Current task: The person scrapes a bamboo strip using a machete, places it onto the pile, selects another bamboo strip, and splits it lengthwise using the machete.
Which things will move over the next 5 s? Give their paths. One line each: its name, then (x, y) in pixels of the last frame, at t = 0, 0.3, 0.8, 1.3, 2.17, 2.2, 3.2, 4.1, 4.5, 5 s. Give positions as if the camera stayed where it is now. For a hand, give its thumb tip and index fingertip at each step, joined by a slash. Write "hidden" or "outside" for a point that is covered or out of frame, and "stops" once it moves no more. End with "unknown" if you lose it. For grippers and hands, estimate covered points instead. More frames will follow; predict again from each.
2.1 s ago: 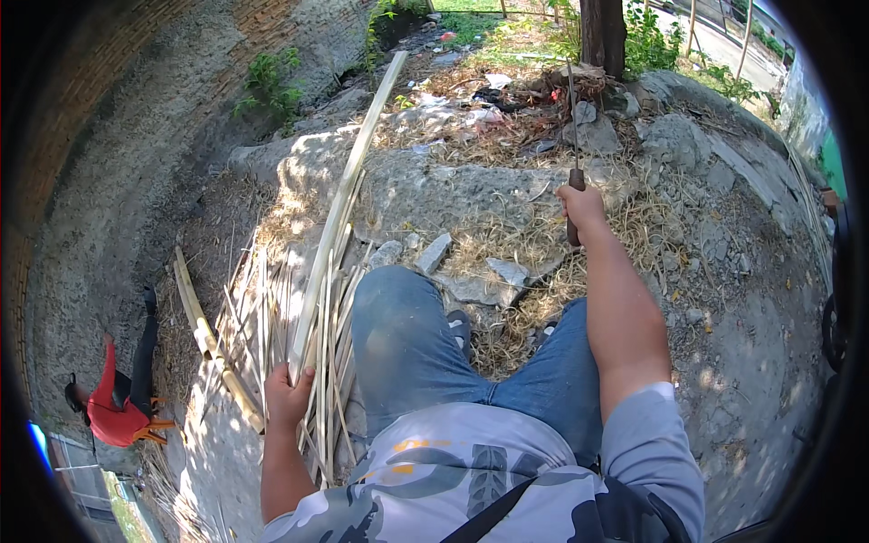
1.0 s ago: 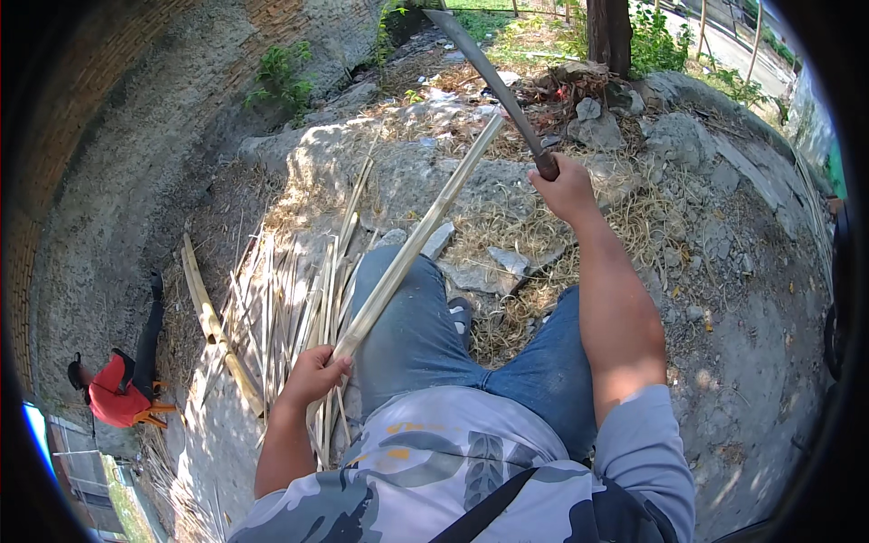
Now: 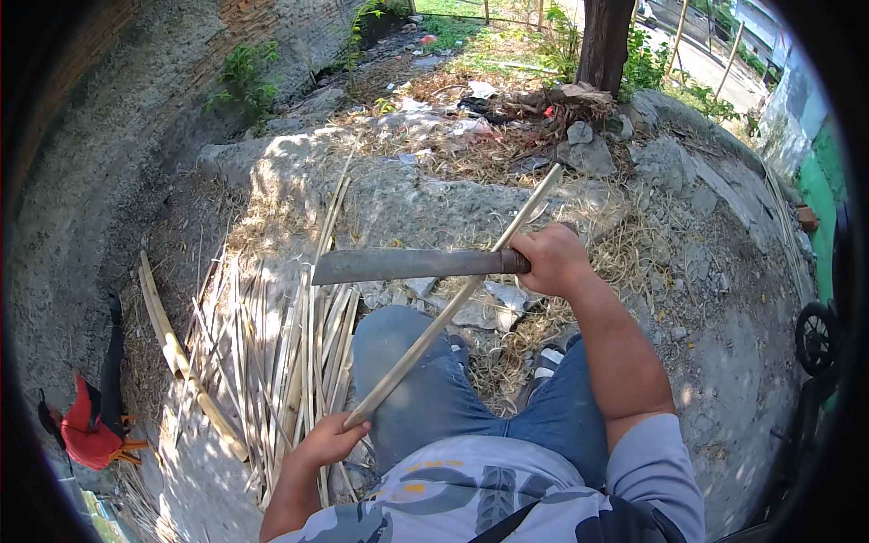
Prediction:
machete with brown handle: (441, 263) (432, 248) (465, 242) (436, 308) (463, 242) (463, 239) (470, 237) (445, 292) (490, 218) (442, 305)
long pale bamboo strip: (455, 304) (453, 292) (453, 288) (441, 274) (433, 277) (433, 272) (438, 276) stops
left hand: (369, 426)/(362, 430) (377, 422)/(369, 424) (371, 386)/(366, 403) stops
right hand: (523, 268)/(519, 253) (521, 258)/(517, 241) (520, 272)/(535, 260) (504, 307)/(508, 297) (531, 275)/(533, 265) (530, 276)/(533, 264) (527, 277)/(533, 263) (517, 295)/(518, 285) (550, 265)/(551, 255) (514, 297)/(514, 286)

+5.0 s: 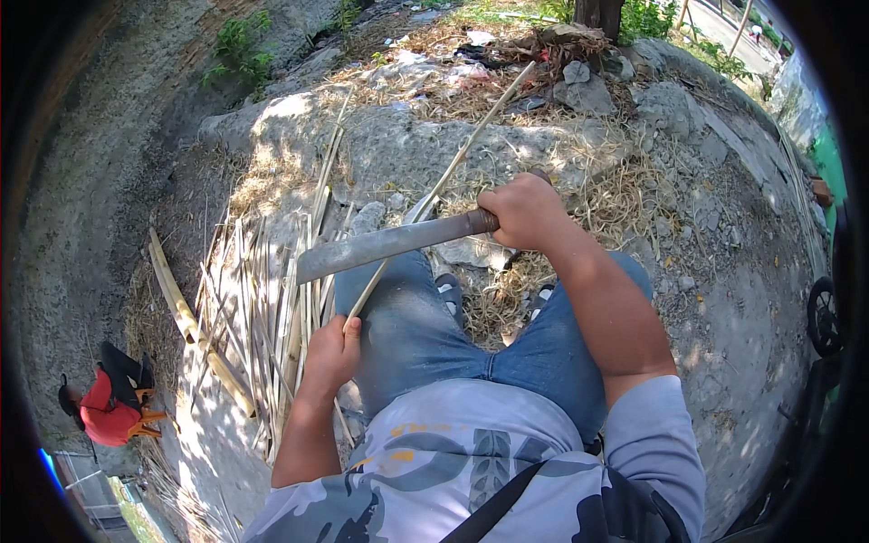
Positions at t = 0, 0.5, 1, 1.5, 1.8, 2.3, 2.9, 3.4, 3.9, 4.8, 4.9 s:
machete with brown handle: (421, 235) (476, 141) (476, 138) (468, 133) (475, 128) (434, 209) (485, 122) (484, 122) (418, 221) (430, 207) (472, 140)
long pale bamboo strip: (425, 206) (430, 203) (425, 199) (423, 194) (420, 196) (419, 203) (425, 198) (423, 197) (418, 204) (404, 222) (384, 214)
left hand: (357, 318)/(349, 336) (358, 316)/(350, 333) (357, 313)/(352, 331) (358, 318)/(352, 333) (355, 316)/(349, 333) (354, 314)/(349, 331) (356, 313)/(349, 331) (354, 313)/(349, 331) (346, 316)/(342, 333) (312, 345)/(312, 359) (296, 349)/(301, 365)
right hand: (497, 225)/(496, 213) (534, 187)/(544, 175) (539, 186)/(551, 177) (536, 182)/(542, 170) (542, 180)/(547, 170) (514, 214)/(512, 200) (549, 177)/(553, 167) (546, 179)/(552, 168) (499, 221)/(499, 209) (515, 210)/(514, 198) (538, 187)/(540, 177)

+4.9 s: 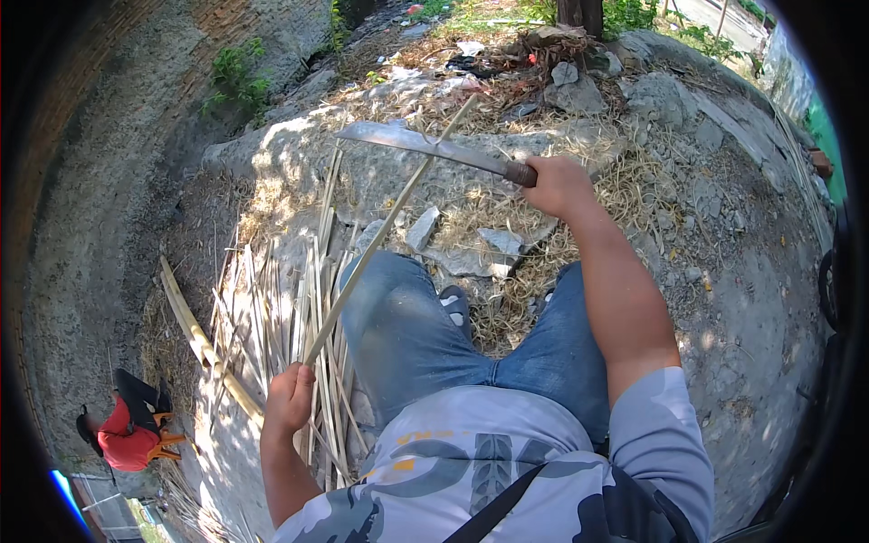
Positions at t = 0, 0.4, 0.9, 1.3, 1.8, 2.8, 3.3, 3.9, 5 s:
machete with brown handle: (459, 153) (459, 156) (464, 146) (469, 145) (452, 165) (490, 127) (485, 114) (431, 209) (484, 139)
long pale bamboo strip: (382, 232) (388, 233) (387, 229) (390, 234) (397, 232) (386, 238) (397, 217) (402, 228) (404, 246)
left hand: (306, 366)/(311, 381) (316, 364)/(321, 377) (307, 362)/(308, 378) (314, 360)/(317, 376) (311, 364)/(315, 380) (303, 368)/(306, 383) (308, 367)/(312, 382) (320, 350)/(322, 370) (316, 364)/(319, 382)
right hand: (527, 193)/(528, 182) (523, 204)/(522, 197) (529, 187)/(530, 177) (532, 194)/(532, 184) (527, 186)/(530, 177) (546, 176)/(549, 168) (538, 178)/(542, 170) (510, 210)/(508, 200) (546, 181)/(545, 171)

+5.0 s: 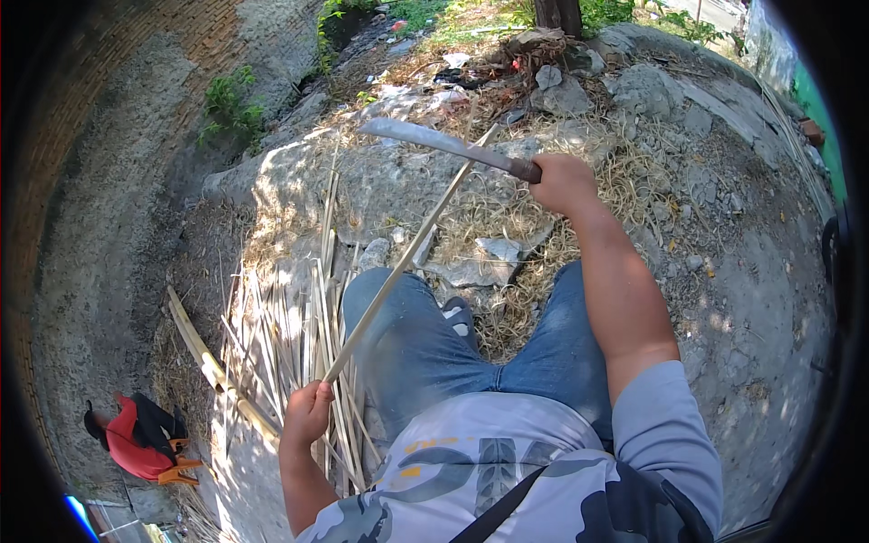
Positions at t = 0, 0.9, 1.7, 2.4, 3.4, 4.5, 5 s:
machete with brown handle: (471, 151) (453, 170) (494, 124) (434, 222) (425, 223) (520, 97) (439, 150)
long pale bamboo strip: (403, 262) (417, 257) (421, 246) (412, 251) (416, 243) (349, 226) (389, 219)
left hand: (326, 382)/(330, 399) (345, 370)/(349, 386) (335, 379)/(338, 392) (345, 368)/(351, 384) (341, 367)/(344, 381) (307, 382)/(318, 402) (347, 347)/(363, 371)
right hand: (535, 186)/(534, 176) (524, 196)/(525, 184) (546, 179)/(549, 168) (512, 217)/(508, 206) (500, 221)/(495, 211) (552, 167)/(556, 162) (515, 184)/(520, 170)

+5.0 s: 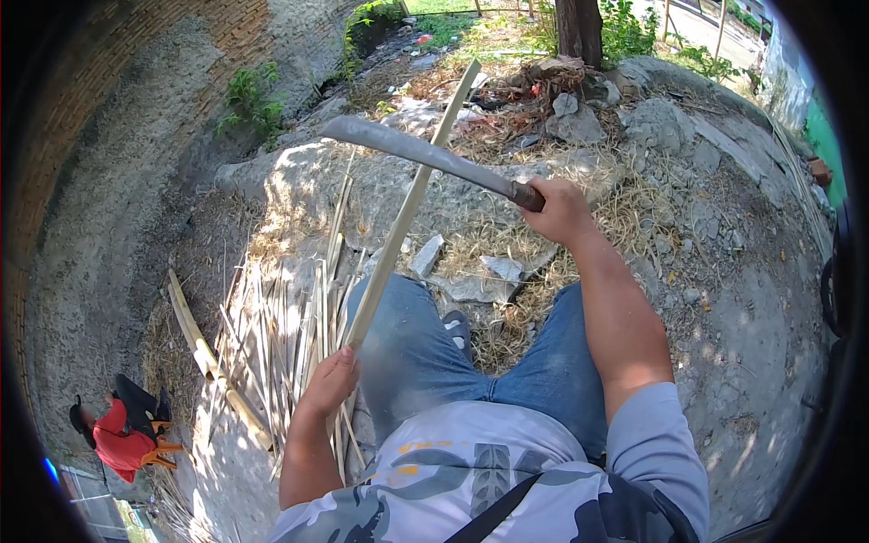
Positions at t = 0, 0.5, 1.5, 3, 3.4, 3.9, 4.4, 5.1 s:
machete with brown handle: (455, 166) (475, 149) (459, 192) (436, 219) (411, 282) (431, 217) (437, 217) (420, 254)
long pale bamboo strip: (401, 227) (414, 221) (415, 239) (433, 240) stops
left hand: (347, 346)/(360, 371) (361, 331)/(376, 358) (370, 329)/(384, 354) (380, 337)/(384, 356) stops
right hand: (523, 205)/(530, 192) (532, 199)/(540, 190) (507, 234)/(519, 217) (506, 235)/(506, 224) (478, 267)/(476, 253) (503, 238)/(504, 227) (505, 234)/(508, 221) (493, 257)/(491, 246)

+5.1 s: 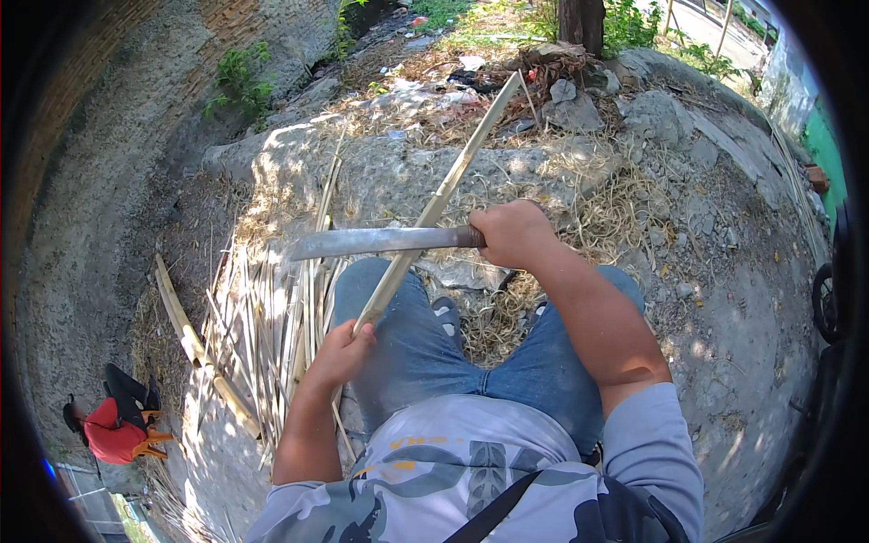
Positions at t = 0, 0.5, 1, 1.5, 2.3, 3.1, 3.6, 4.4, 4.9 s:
machete with brown handle: (411, 239) (420, 197) (423, 201) (414, 199) (420, 198) (402, 248) (413, 205) (423, 198) (427, 198)
long pale bamboo strip: (426, 223) (426, 218) (419, 223) (411, 226) (417, 224) (414, 214) (392, 229) (400, 223) (400, 225)
left hand: (370, 327)/(372, 341) (368, 332)/(369, 342) (368, 340)/(371, 349) (368, 355)/(372, 364) (366, 351)/(372, 359) (371, 341)/(379, 352) (357, 357)/(363, 369) stops
right hand: (487, 244)/(485, 232) (498, 220)/(500, 208) (495, 224)/(495, 212) (492, 223)/(497, 213) (501, 216)/(505, 206) (481, 243)/(480, 231) (493, 221)/(497, 208) (494, 219)/(502, 203) (505, 214)/(512, 201)

